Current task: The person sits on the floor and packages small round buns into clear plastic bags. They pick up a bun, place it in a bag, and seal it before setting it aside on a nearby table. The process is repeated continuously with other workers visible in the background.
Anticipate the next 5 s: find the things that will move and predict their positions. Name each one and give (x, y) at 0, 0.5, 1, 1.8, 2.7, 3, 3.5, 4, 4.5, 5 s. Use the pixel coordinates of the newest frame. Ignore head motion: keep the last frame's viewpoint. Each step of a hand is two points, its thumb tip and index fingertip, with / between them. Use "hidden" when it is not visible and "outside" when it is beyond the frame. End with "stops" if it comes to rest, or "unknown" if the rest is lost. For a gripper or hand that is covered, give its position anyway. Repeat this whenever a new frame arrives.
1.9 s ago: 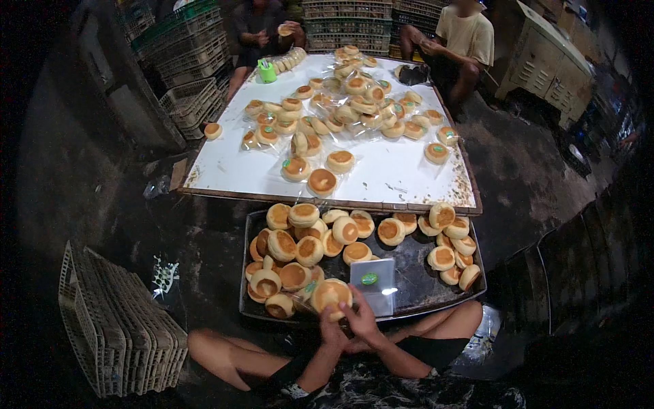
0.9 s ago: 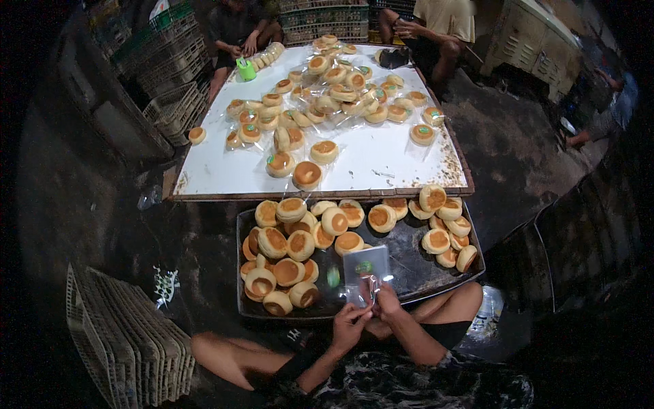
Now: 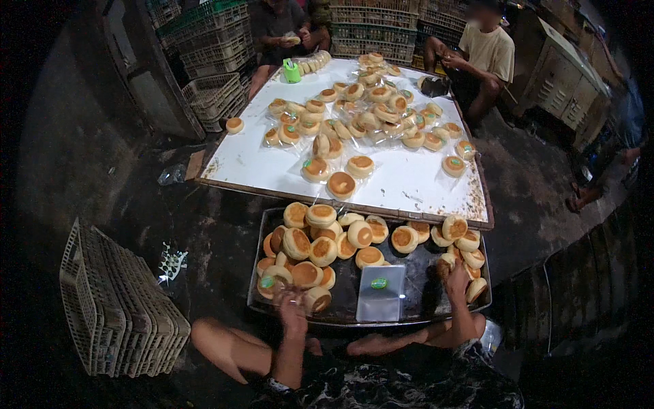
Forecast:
round bun: (448, 266) (340, 292) (410, 107) hidden hidden hidden hidden hidden hidden hidden
clear plastic bag with green label: (280, 289) (335, 285) (405, 112) hidden hidden hidden hidden hidden hidden hidden
round bun: (454, 227) (454, 227) (454, 227) (454, 227) (358, 315) (355, 318) (343, 304) hidden hidden hidden
clear plastic bag with green label: (380, 292) (380, 292) (380, 292) (334, 297) (329, 287) (330, 290) (327, 293) hidden hidden hidden
left hand: (286, 293)/(284, 286) (351, 311)/(353, 301) (369, 328)/(366, 320) (330, 300)/(337, 295) (336, 302)/(344, 292) (338, 307)/(352, 298) (345, 315)/(353, 302) (369, 312)/(357, 298) (347, 346)/(337, 326) (336, 345)/(339, 335)
right hand: (444, 271)/(452, 264) (349, 300)/(362, 286) (358, 279)/(364, 262) (352, 309)/(341, 306) (361, 310)/(382, 290) (358, 313)/(378, 292) (350, 304)/(366, 286) (366, 248)/(368, 245) (374, 333)/(375, 329) (374, 335)/(376, 326)

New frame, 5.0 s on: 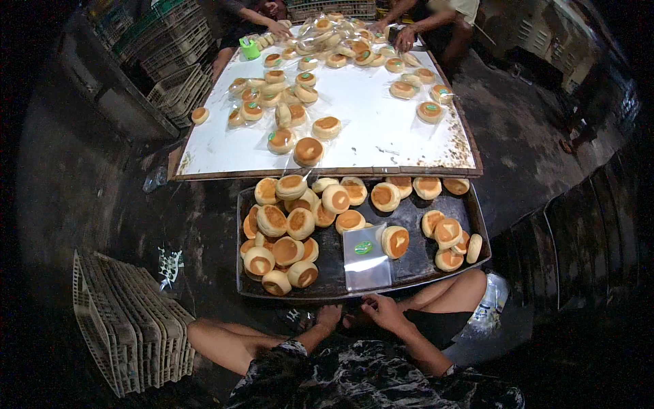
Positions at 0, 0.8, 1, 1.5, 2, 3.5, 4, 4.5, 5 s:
round bun: (395, 241) (395, 241) (395, 241) (395, 241) (395, 241) (318, 271) (357, 49) hidden hidden
clear plastic bag with green label: (367, 258) (367, 258) (361, 266) (351, 299) (329, 272) (313, 267) (355, 54) hidden hidden
clear plastic bag with green label: hidden hidden hidden (368, 257) (368, 257) (368, 257) (351, 269) (365, 262) (341, 274)
left hand: (336, 318)/(338, 307) (345, 283)/(338, 241) (353, 301)/(355, 293) (352, 293)/(349, 289) (318, 267)/(329, 263) (328, 280)/(340, 273) (351, 293)/(350, 289) (357, 289)/(357, 285) (335, 282)/(331, 266)
right hand: (365, 306)/(366, 296) (366, 292)/(371, 274) (368, 296)/(373, 280) (357, 301)/(355, 293) (350, 285)/(339, 277) (335, 292)/(349, 271) (344, 273)/(347, 263) (360, 293)/(366, 281) (361, 271)/(345, 262)

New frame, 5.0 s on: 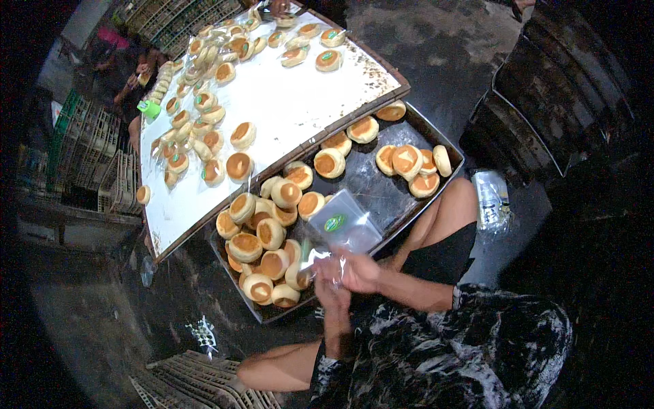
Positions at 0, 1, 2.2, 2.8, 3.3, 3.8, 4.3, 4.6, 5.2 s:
round bun: (407, 161) (302, 266) hidden hidden hidden hidden hidden hidden hidden
clear plastic bag with green label: (322, 262) (290, 268) hidden hidden hidden hidden hidden hidden hidden
round bun: (388, 160) (388, 160) (388, 160) (337, 251) (314, 281) hidden hidden hidden hidden
clear plastic bag with green label: (346, 225) (346, 225) (322, 259) (294, 279) (329, 264) hidden hidden hidden hidden
round bun: (441, 161) (441, 161) (441, 161) (441, 161) (441, 161) (441, 161) (441, 161) (440, 154) (312, 266)
clear plastic bag with green label: hidden hidden (328, 229) (328, 229) (328, 229) (342, 270) (320, 271) (311, 268) (293, 277)
left hand: (324, 270)/(315, 256) (306, 269)/(315, 254) (328, 269)/(325, 259) (296, 280)/(289, 269) (356, 270)/(353, 260) (353, 272)/(350, 267) (321, 273)/(319, 261) (305, 271)/(301, 266) (295, 277)/(289, 267)
right hand: (340, 247)/(321, 247) (323, 282)/(317, 261) (338, 249)/(324, 252) (347, 239)/(339, 216) (327, 242)/(322, 236) (358, 272)/(361, 268) (340, 264)/(329, 260) (425, 160)/(437, 147) (340, 267)/(329, 259)

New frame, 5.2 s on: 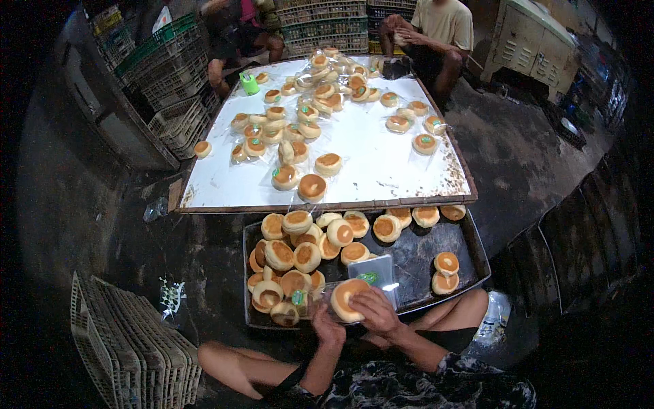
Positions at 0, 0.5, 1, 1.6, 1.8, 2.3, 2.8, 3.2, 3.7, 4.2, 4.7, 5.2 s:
round bun: (349, 300) (347, 305) (370, 185) (349, 114) stops
clear plastic bag with green label: (316, 301) (328, 300) (367, 189) (347, 117) stops
round bun: (445, 282) (445, 282) (445, 282) (445, 282) (445, 282) (446, 279) (355, 295) (331, 296) (329, 88) (326, 113) stops
clear plastic bag with green label: (373, 279) (373, 279) (373, 279) (358, 314) (357, 267) (318, 288) (328, 287) (328, 293) (328, 94) (326, 116) stops
round bun: (447, 263) (447, 263) (447, 263) (447, 263) (447, 263) (447, 263) (447, 263) (447, 263) (447, 263) (447, 263) (449, 277) (361, 302)
clear plastic bag with green label: hidden hidden hidden (369, 283) (369, 283) (369, 283) (369, 283) (369, 283) (359, 300) (367, 285) (334, 293) (333, 286)
left hand: (316, 302)/(314, 291) (332, 300)/(346, 293) (383, 311)/(378, 301) (362, 309)/(362, 304) (361, 306)/(359, 297) (318, 292)/(308, 284) (325, 295)/(325, 284) (338, 300)/(346, 294) (362, 322)/(358, 319) (373, 319)/(369, 308) (336, 301)/(331, 294) (340, 301)/(345, 291)
right hand: (365, 313)/(361, 302) (348, 316)/(354, 291) (348, 230)/(351, 219) (365, 312)/(360, 307) (384, 279)/(370, 268) (429, 281)/(448, 262) (366, 309)/(362, 295) (351, 308)/(359, 292) (354, 288)/(356, 283) (386, 290)/(375, 284) (423, 287)/(441, 267) (367, 320)/(358, 314)

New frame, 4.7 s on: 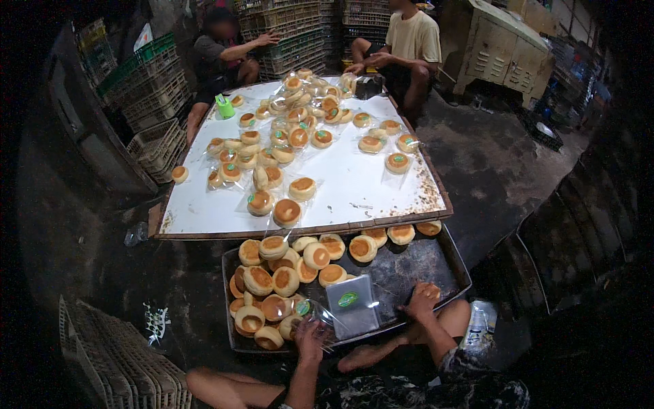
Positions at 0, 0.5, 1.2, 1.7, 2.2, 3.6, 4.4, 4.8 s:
round bun: (428, 292) (334, 326) (307, 204) hidden hidden hidden hidden hidden
clear plastic bag with green label: (312, 317) (309, 310) (331, 195) hidden hidden hidden hidden hidden
round bun: (363, 248) (363, 248) (363, 248) (363, 248) (363, 248) (335, 330) (331, 322) (337, 336)
clear plastic bag with green label: (353, 307) (353, 307) (353, 307) (350, 335) (287, 318) (295, 306) (285, 313) (290, 297)
left hand: (317, 324)/(312, 316) (321, 323)/(326, 313) (361, 340)/(354, 330) (351, 336)/(349, 330) (293, 322)/(290, 315) (301, 324)/(312, 310) (287, 316)/(283, 303) (315, 318)/(286, 303)
right hand: (404, 304)/(420, 282) (349, 340)/(339, 335) (324, 262)/(326, 250) (353, 335)/(353, 336) (347, 276)/(348, 266) (344, 320)/(345, 311) (337, 322)/(344, 302) (342, 331)/(361, 309)

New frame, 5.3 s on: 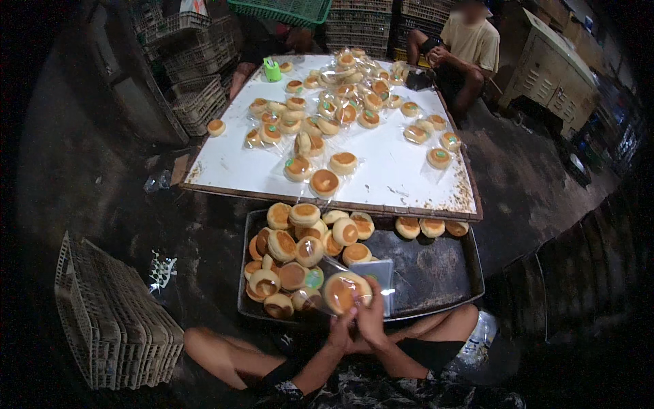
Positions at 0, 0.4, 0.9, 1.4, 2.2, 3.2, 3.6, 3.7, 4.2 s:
round bun: (346, 292) (383, 216) hidden hidden hidden hidden hidden hidden hidden
clear plastic bag with green label: (332, 286) (372, 220) hidden hidden hidden hidden hidden hidden hidden
round bun: (345, 231) (345, 231) (345, 231) (345, 231) (320, 305) hidden hidden hidden hidden
clear plastic bag with green label: (375, 283) (375, 283) (362, 308) (313, 297) (302, 296) hidden hidden hidden hidden
round bun: (293, 276) (293, 276) (293, 276) (293, 276) (293, 276) (293, 276) (293, 276) (296, 275) (294, 304)
clear plastic bag with green label: hidden hidden (372, 287) (372, 287) (372, 287) (341, 318) (284, 313) (262, 312) (251, 297)
left hand: (347, 308)/(346, 296) (365, 322)/(361, 309) (354, 327)/(351, 322) (311, 310)/(312, 299) (303, 304)/(309, 292) (354, 318)/(355, 315) (280, 312)/(283, 303) (262, 309)/(258, 300) (266, 309)/(252, 293)
right hand: (352, 299)/(368, 281) (354, 253)/(357, 246) (358, 327)/(363, 325) (339, 304)/(322, 295) (322, 299)/(340, 280) (357, 322)/(353, 315) (304, 319)/(299, 308) (296, 298)/(292, 284) (303, 316)/(298, 301)

